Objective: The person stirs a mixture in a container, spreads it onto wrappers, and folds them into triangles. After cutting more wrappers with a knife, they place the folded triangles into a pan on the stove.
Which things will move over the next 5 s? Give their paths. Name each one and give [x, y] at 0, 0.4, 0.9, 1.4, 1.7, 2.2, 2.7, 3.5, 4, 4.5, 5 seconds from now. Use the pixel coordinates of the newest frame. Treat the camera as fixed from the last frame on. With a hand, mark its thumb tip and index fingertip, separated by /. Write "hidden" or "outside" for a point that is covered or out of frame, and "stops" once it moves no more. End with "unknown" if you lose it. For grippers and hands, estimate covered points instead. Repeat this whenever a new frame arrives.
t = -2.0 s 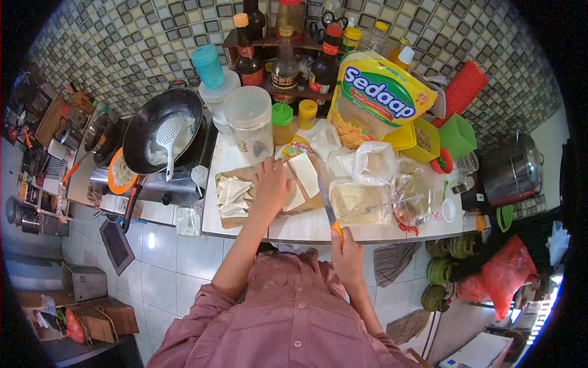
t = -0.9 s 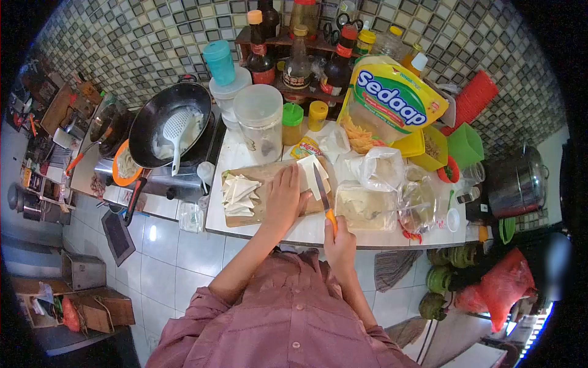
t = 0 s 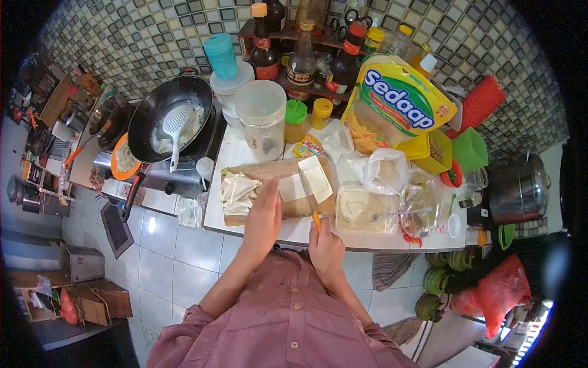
orange-handled knife: [311, 202] [309, 201] [309, 200] [334, 215] [339, 216] [339, 215] [347, 214] [346, 213] [346, 213] [330, 214] [314, 210]
white wrapper strip: [292, 188] [299, 185] [300, 187] [299, 195] [294, 210] [316, 187] [316, 191] [283, 173] [277, 171] stops
white wrapper strip: [315, 178] [315, 178] [315, 178] [315, 178] [315, 178] [315, 178] [315, 178] [315, 178] [328, 187] [312, 192] [317, 189]
left hand: [277, 201]/[275, 181] [296, 194]/[292, 173] [296, 193]/[293, 173] [303, 207]/[293, 180] [290, 223]/[292, 201] [310, 184]/[307, 182] [310, 189]/[311, 182] [275, 172]/[270, 160] [315, 171]/[319, 156] [283, 186]/[282, 180] [303, 199]/[304, 179]
right hand: [314, 225]/[321, 224] [310, 225]/[320, 227] [311, 225]/[320, 226] [334, 236]/[338, 239] [340, 236]/[342, 240] [341, 237]/[343, 243] [348, 235]/[349, 243] [348, 233]/[350, 241] [348, 235]/[350, 243] [332, 237]/[336, 241] [315, 234]/[323, 236]

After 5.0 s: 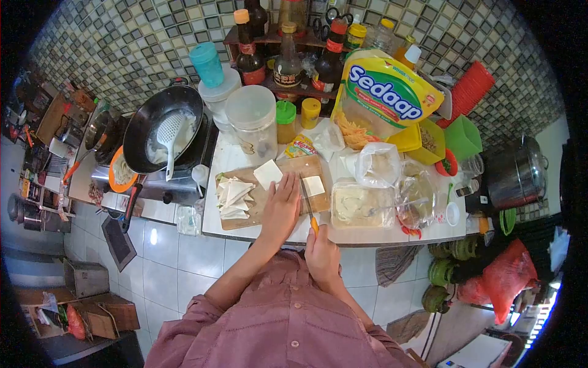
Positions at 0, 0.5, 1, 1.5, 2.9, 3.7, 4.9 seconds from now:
orange-handled knife: [309, 208] [309, 208] [307, 206] [308, 207] [344, 219] [322, 212] [318, 213]
white wrapper strip: [308, 187] [308, 186] [308, 185] [308, 186] [308, 186] [266, 174] [266, 174]
left hand: [297, 198]/[296, 179] [297, 197]/[296, 178] [297, 197]/[296, 178] [297, 198]/[296, 179] [302, 186]/[303, 176] [179, 225]/[178, 225] [196, 225]/[195, 223]
right hand: [311, 232]/[319, 233] [310, 232]/[318, 233] [308, 228]/[317, 231] [308, 227]/[317, 228] [348, 242]/[349, 250] [329, 234]/[330, 241] [326, 235]/[327, 241]

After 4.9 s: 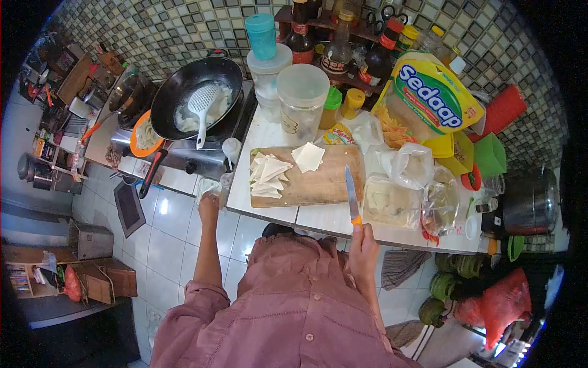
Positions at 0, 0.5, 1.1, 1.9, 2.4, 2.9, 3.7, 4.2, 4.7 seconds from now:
orange-handled knife: [353, 203] [352, 204] [374, 212] [349, 195] [340, 196] [339, 195] [341, 200] [340, 184] [341, 181]
white wrapper sheet: [211, 189] [217, 198] [327, 173] [337, 173] [344, 175] [345, 172] [349, 172] [355, 172] [355, 172]
left hand: [217, 199]/[216, 197] [209, 193]/[208, 195] [319, 162]/[320, 159] [321, 200]/[322, 188] [324, 184]/[325, 164] [331, 179]/[331, 159] stops
right hand: [358, 226]/[357, 233] [357, 228]/[358, 236] [374, 236]/[371, 244] [348, 225]/[352, 228] [338, 223]/[345, 226] [335, 222]/[342, 226] [337, 226]/[345, 231] [338, 205]/[346, 206] [339, 203]/[348, 205]

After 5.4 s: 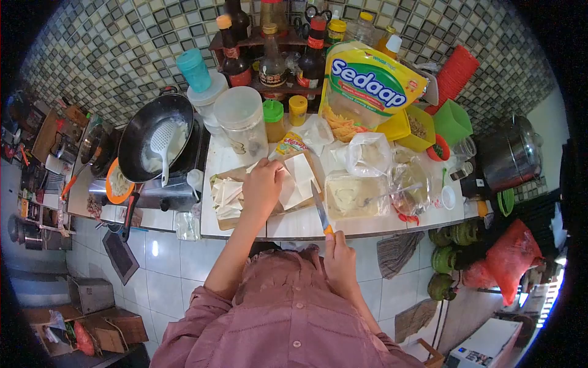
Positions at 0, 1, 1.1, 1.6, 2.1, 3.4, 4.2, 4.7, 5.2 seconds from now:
orange-handled knife: [322, 213] [300, 202] [297, 200] [297, 204] [292, 190] [330, 216] [327, 211] [332, 213] [309, 204]
white wrapper sheet: [302, 174] [302, 174] [302, 174] [302, 174] [302, 174] [302, 174] [302, 174] [306, 175] [293, 193]
white wrapper strip: [288, 192] [285, 186] [285, 186] hidden hidden [298, 173] [254, 169] [257, 172] [260, 174]
left hand: [280, 175]/[276, 168] [284, 202]/[280, 184] [284, 202]/[280, 185] [285, 200]/[282, 179] [286, 196]/[282, 176] [304, 188]/[302, 167] [293, 167]/[287, 148] [293, 170]/[285, 169] [276, 204]/[266, 204]
right hand: [329, 236]/[332, 241] [305, 224]/[312, 226] [302, 223]/[310, 225] [300, 227]/[309, 229] [294, 208]/[303, 209] [335, 238]/[338, 242] [334, 230]/[335, 239] [337, 234]/[338, 240] [313, 230]/[320, 233]

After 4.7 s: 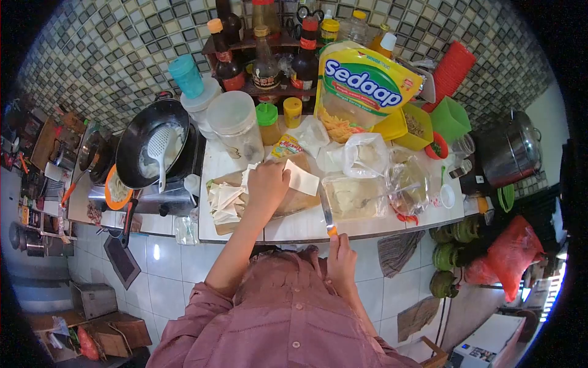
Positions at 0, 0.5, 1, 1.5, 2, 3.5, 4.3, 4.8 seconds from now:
orange-handled knife: [329, 215] [304, 207] [298, 212] [297, 213] [291, 202] [336, 218] [309, 171] [291, 148]
white wrapper sheet: [301, 178] [289, 197] [296, 193] [297, 194] [299, 192] [302, 196] [256, 177] [256, 177]
left hand: [288, 173]/[280, 173] [272, 209]/[262, 208] [286, 208]/[281, 191] [285, 208]/[279, 189] [285, 208]/[280, 189] [297, 194]/[293, 186] [217, 225]/[218, 233] [209, 223]/[208, 226]
right hand: [334, 237]/[336, 243] [310, 233]/[317, 236] [304, 236]/[313, 237] [305, 236]/[312, 238] [298, 224]/[307, 226] [341, 241]/[343, 245] [317, 187]/[321, 180] [306, 144]/[304, 131]

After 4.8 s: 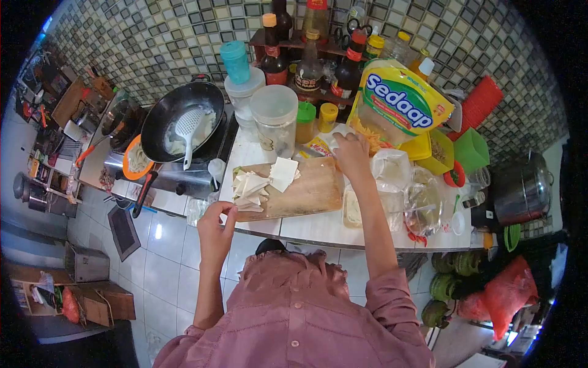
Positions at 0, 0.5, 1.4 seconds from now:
orange-handled knife: [325, 150] [333, 165] hidden
white slotted spatula: [188, 130] [188, 130] [172, 115]
left hand: [234, 206]/[232, 209] [195, 196]/[197, 196] [128, 201]/[137, 200]
right hand: [338, 149]/[338, 137] [233, 177]/[235, 155] [177, 129]/[179, 130]

